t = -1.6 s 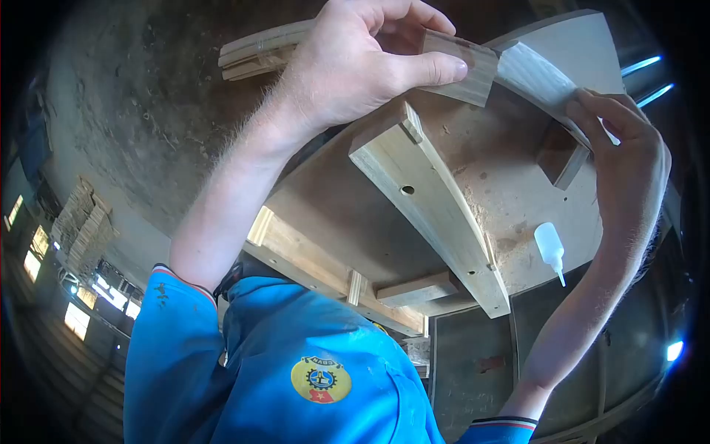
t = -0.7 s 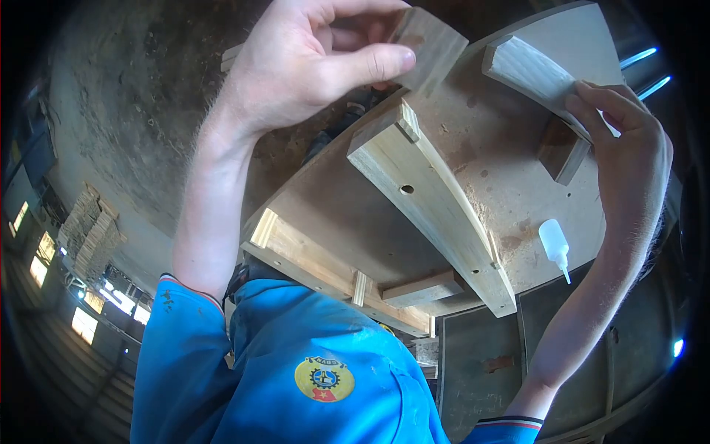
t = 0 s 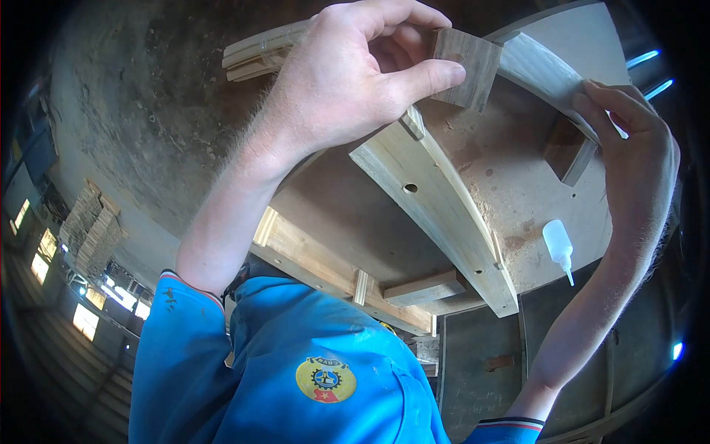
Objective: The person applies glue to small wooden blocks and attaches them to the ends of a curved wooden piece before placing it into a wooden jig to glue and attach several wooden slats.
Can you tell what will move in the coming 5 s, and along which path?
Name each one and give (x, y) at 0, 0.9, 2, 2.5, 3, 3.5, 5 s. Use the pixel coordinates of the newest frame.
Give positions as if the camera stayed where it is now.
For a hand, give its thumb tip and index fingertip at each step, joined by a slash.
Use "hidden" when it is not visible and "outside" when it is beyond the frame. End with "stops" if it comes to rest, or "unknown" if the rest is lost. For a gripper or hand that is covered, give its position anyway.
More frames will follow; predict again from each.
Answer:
small wooden block: (467, 69) (466, 65) hidden (463, 64) (466, 65) (410, 31) (563, 324)
curved wooden piece: (559, 84) (560, 84) (557, 86) (558, 86) (559, 87) (559, 97) (594, 115)
right hand: (591, 100)/(591, 88) (588, 101)/(592, 84) (589, 101)/(591, 83) (589, 101)/(591, 83) (589, 100)/(591, 84) (590, 102)/(593, 85) (500, 311)/(581, 310)

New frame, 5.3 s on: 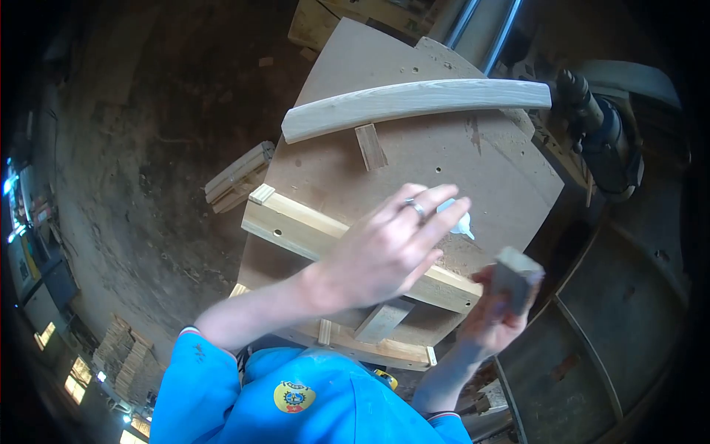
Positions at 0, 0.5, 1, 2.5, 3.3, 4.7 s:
small wooden block: (515, 282) (523, 221) (502, 213) (481, 148) (481, 132) (481, 133)
plastic glue bottle: (456, 220) (484, 236) (481, 215) (422, 224) stops
curved wooden piece: (416, 99) (416, 99) (416, 99) (435, 94) stops
left hand: (439, 246)/(461, 204) (471, 248)/(506, 196) (461, 232)/(502, 191) (428, 127)/(438, 101) (425, 121)/(430, 101) (421, 126)/(435, 103)
right hand: (499, 300)/(518, 260) (536, 231)/(515, 210) (521, 226)/(491, 204) (477, 171)/(497, 154) (475, 158)/(496, 137) (470, 150)/(488, 137)

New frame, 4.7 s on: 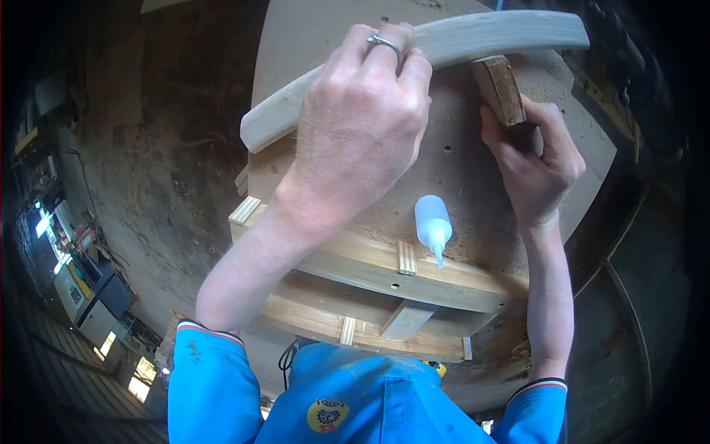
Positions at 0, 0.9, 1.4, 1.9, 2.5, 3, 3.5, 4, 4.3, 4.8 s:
curved wooden piece: (427, 47) (413, 50) (399, 53) (308, 83) (316, 85) (317, 86) (327, 83) (331, 81) (339, 79) (349, 76)
left hand: (410, 95)/(419, 60) (401, 76)/(401, 58) (401, 76)/(400, 63) (221, 136)/(213, 121) (238, 130)/(240, 114) (235, 136)/(241, 123) (238, 131)/(244, 116) stops
right hand: (490, 117)/(510, 95) (484, 110)/(505, 110) (480, 107)/(506, 104) (472, 107)/(514, 87) (370, 98)/(320, 66) (365, 89)/(320, 68) (365, 87)/(321, 68) unknown

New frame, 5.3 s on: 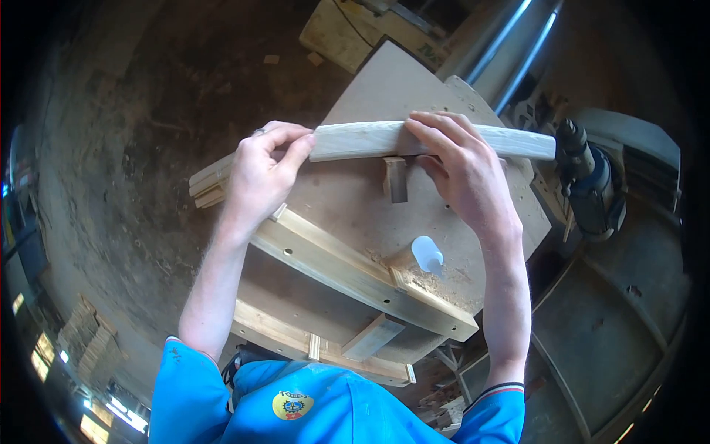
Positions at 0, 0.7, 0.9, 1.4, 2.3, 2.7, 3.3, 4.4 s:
small wooden block: hidden (490, 178) (491, 180) (474, 189) stops
curved wooden piece: (422, 138) (453, 136) (445, 136) stops
left hand: (309, 139)/(313, 135) (445, 173)/(460, 150) (441, 194)/(465, 173) (406, 320)/(429, 319) (517, 371)/(524, 370) (537, 288)/(538, 287) (557, 194)/(563, 188) (370, 403)/(364, 400)
right hand: (427, 155)/(412, 124) (479, 193)/(498, 187) (480, 191)/(497, 188) (480, 212)/(501, 205) (501, 359)/(504, 356) (550, 287)/(549, 285) (562, 240)/(558, 237) outside

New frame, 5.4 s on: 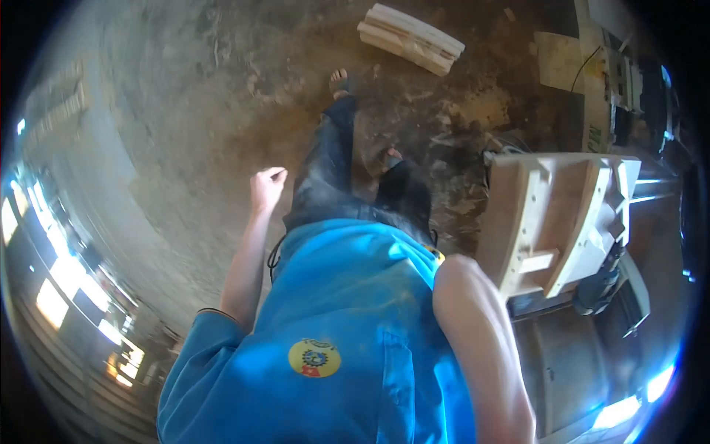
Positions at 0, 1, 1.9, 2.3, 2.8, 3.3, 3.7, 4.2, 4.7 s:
tiny wood chip: hidden (403, 70) (546, 121) (542, 117) (542, 81) (590, 50) outside outside hidden
flat wooden slat: hidden hidden hidden hidden hidden hidden hidden (635, 45) (612, 21)
left hand: (285, 171)/(282, 168) (398, 71)/(401, 71) (532, 119)/(534, 115) (533, 124)/(563, 108) (557, 72)/(566, 62) unknown
right hand: outside (414, 90)/(422, 87) (554, 132)/(561, 127) (554, 130)/(540, 116) (557, 93)/(538, 92) (599, 61)/(585, 55) outside outside outside

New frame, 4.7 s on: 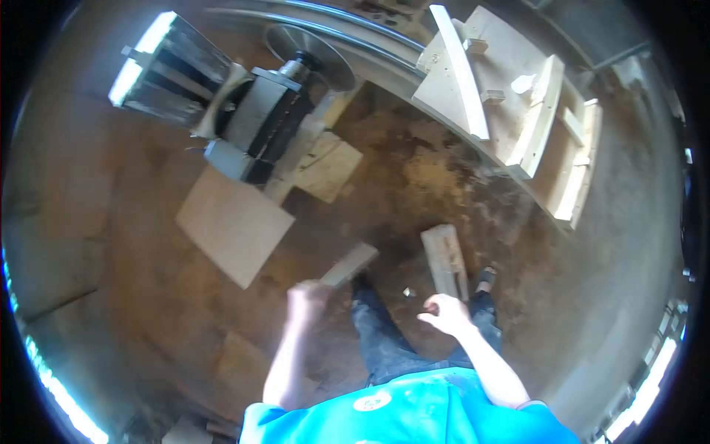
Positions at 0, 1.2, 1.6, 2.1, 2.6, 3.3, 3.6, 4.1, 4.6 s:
flat wooden slat: (342, 270) (676, 180) hidden (639, 77) hidden hidden hidden hidden hidden
left hand: (323, 293)/(326, 288) (673, 175)/(672, 171) (672, 134)/(671, 135) (631, 83)/(630, 83) unknown
right hand: (420, 317)/(429, 308) (661, 203)/(657, 205) (660, 151)/(658, 149) (640, 83)/(638, 88) (644, 90)/(643, 95) unknown

